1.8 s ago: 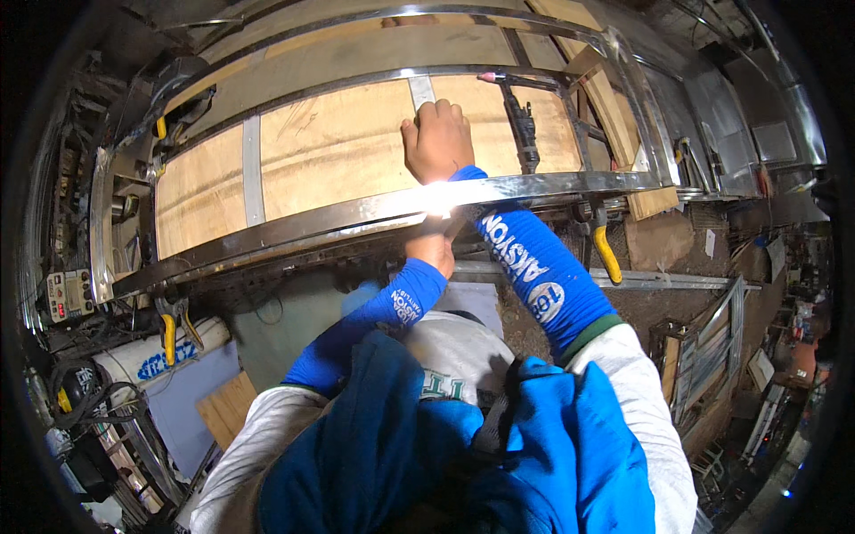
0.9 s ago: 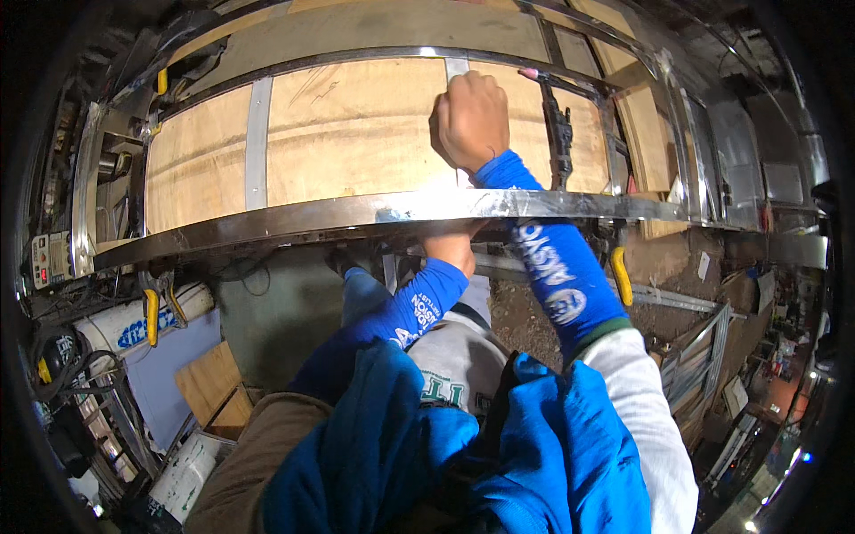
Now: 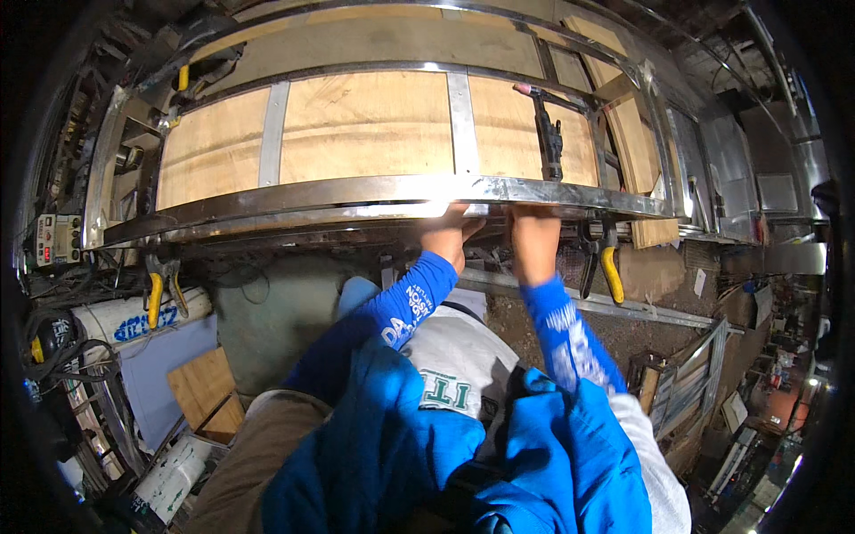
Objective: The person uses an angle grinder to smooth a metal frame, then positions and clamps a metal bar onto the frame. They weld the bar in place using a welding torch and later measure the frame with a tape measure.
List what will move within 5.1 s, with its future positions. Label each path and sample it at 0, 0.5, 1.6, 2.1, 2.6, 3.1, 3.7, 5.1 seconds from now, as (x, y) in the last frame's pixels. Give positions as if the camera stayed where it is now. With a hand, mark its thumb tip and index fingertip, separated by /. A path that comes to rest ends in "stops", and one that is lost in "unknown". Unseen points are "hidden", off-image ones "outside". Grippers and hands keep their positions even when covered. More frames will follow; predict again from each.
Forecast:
left hand: (462, 198)/(457, 189) (460, 184)/(454, 178) (437, 195)/(449, 197) (264, 333)/(259, 329) (254, 253)/(246, 222) (373, 106)/(375, 60) (513, 192)/(505, 186) (505, 180)/(522, 172)
right hand: (493, 188)/(492, 195) (473, 185)/(483, 175) (484, 169)/(485, 173) (495, 252)/(502, 250) (454, 197)/(479, 193) (457, 200)/(492, 200) (499, 208)/(495, 209) (480, 210)/(492, 209)

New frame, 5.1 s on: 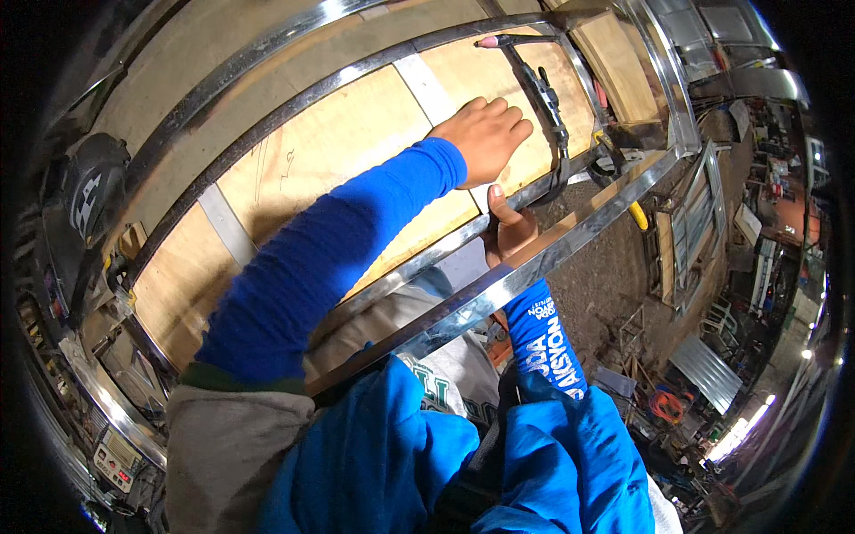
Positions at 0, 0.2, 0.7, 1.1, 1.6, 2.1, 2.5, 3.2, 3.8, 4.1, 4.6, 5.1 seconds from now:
black TIG welding torch with pink nozzle: (537, 87) (537, 87) (537, 87) (537, 87) (537, 87) (537, 87) (537, 87) (537, 87) (537, 87) (537, 87) (532, 78) (565, 156)
left hand: (504, 148)/(517, 131) (500, 141)/(513, 124) (503, 137)/(513, 117) (366, 207)/(385, 172) (440, 429)/(445, 388) (454, 215)/(466, 208) (470, 206)/(464, 194) (494, 218)/(466, 199) (480, 212)/(466, 199) (479, 202)/(475, 197) (478, 196)/(473, 195) (470, 210)/(453, 195)
right hand: (491, 189)/(494, 173) (485, 177)/(490, 159) (505, 197)/(495, 183) (484, 198)/(482, 175) (478, 193)/(471, 173) (500, 199)/(481, 196) (514, 232)/(521, 228) (502, 231)/(492, 193) (499, 222)/(491, 193) (537, 198)/(540, 166) (528, 99)/(538, 86) (589, 185)/(591, 144)

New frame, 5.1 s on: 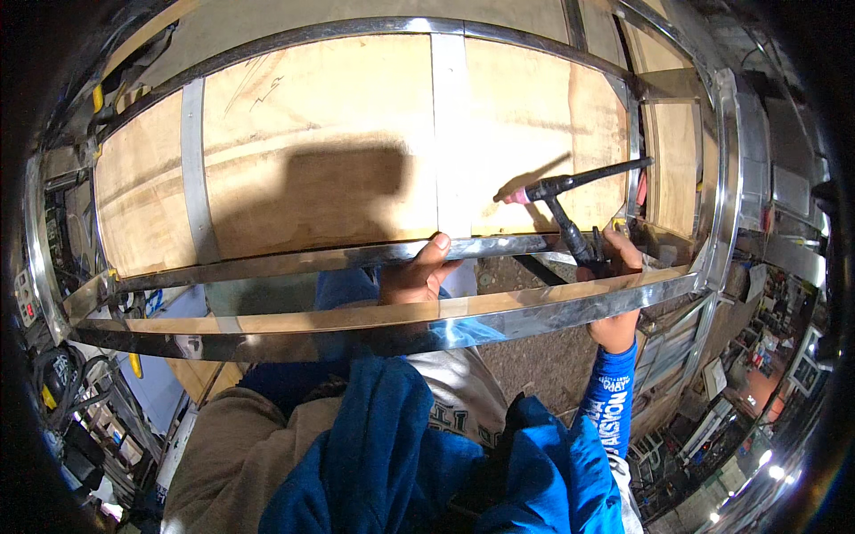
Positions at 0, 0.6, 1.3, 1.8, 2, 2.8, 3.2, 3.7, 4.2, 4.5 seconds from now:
black TIG welding torch with pink nozzle: (569, 228) (615, 181) (626, 73) (598, 142) stops
green tape measure: hidden hidden hidden (163, 215) (167, 203) (148, 430) (187, 415) (196, 422) (245, 438) (421, 445)
left hand: (439, 238)/(433, 215) (445, 279)/(450, 250) (93, 437)/(90, 423) (165, 229)/(160, 216) (174, 213)/(170, 202) (129, 399)/(149, 383) (185, 402)/(191, 381) (193, 396)/(194, 382) (203, 398)/(203, 386) (182, 362)/(186, 341)
right hand: (581, 276)/(607, 234) (589, 213)/(626, 185) (616, 106)/(632, 93) (628, 261)/(651, 259) (582, 307)/(602, 303) (158, 445)/(120, 403) (193, 463)/(185, 375) (181, 431)/(196, 384) (233, 439)/(244, 401) (409, 441)/(417, 427)

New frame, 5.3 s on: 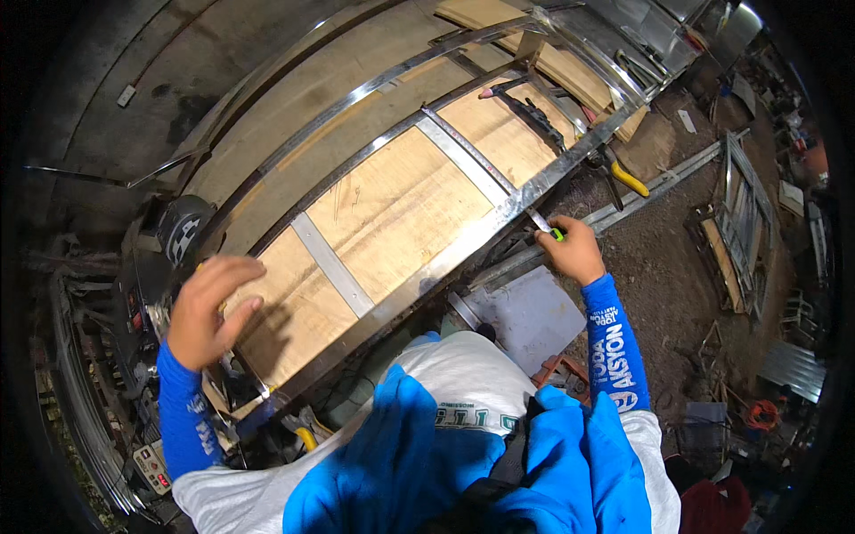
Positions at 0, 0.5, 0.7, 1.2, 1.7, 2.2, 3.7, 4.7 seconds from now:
green tape measure: (558, 234) (558, 253) (565, 255) (561, 248) (558, 249) (555, 249) (564, 269) (244, 450)
left hand: (256, 303)/(256, 275) (269, 215)/(272, 146) (270, 213)/(273, 149) (268, 208)/(272, 149) (268, 209)/(270, 150) (267, 207)/(269, 152) (470, 340)/(461, 331) (260, 446)/(233, 445)
right hand: (540, 233)/(549, 227) (542, 253)/(552, 238) (547, 253)/(555, 241) (553, 257)/(566, 241) (550, 257)/(563, 240) (546, 257)/(559, 241) (552, 279)/(553, 232) (442, 339)/(431, 328)

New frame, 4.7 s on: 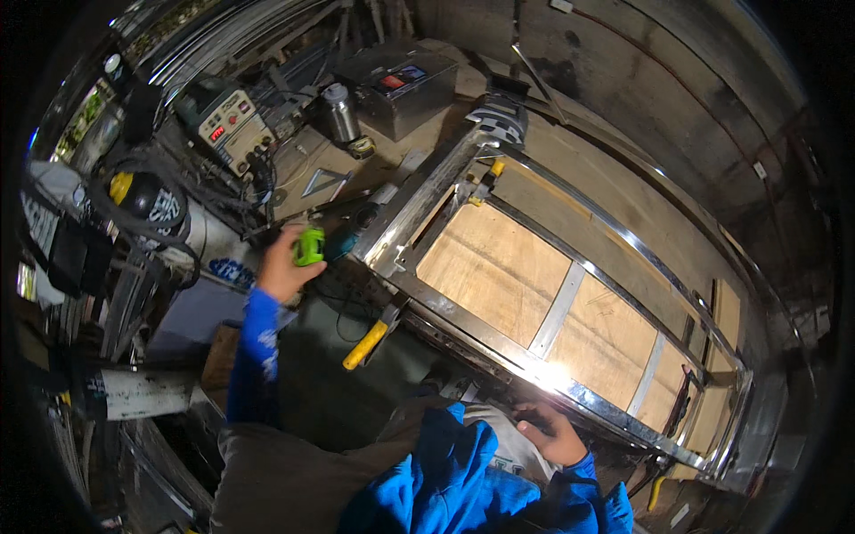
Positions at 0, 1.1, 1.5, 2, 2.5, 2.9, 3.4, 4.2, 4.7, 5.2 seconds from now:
black TIG welding torch with pink nozzle: hidden (670, 393) (672, 381) (634, 465) (624, 450) (635, 442) stops
left hand: (321, 264)/(309, 231) (236, 275)/(211, 273) (544, 440)/(558, 429) (601, 369)/(616, 371) (629, 343)/(647, 366) (623, 368)/(640, 407) (628, 380)/(629, 416) (612, 368)/(634, 397) (622, 385)/(633, 412) (595, 350)/(616, 357)
right hand: (519, 426)/(519, 411) (662, 408)/(670, 412) (672, 395)/(667, 394) (630, 490)/(642, 474) (625, 471)/(634, 456) (640, 460)/(648, 439) (637, 462)/(646, 442) (643, 465)/(653, 447) (639, 468)/(649, 446) (629, 465)/(645, 451)

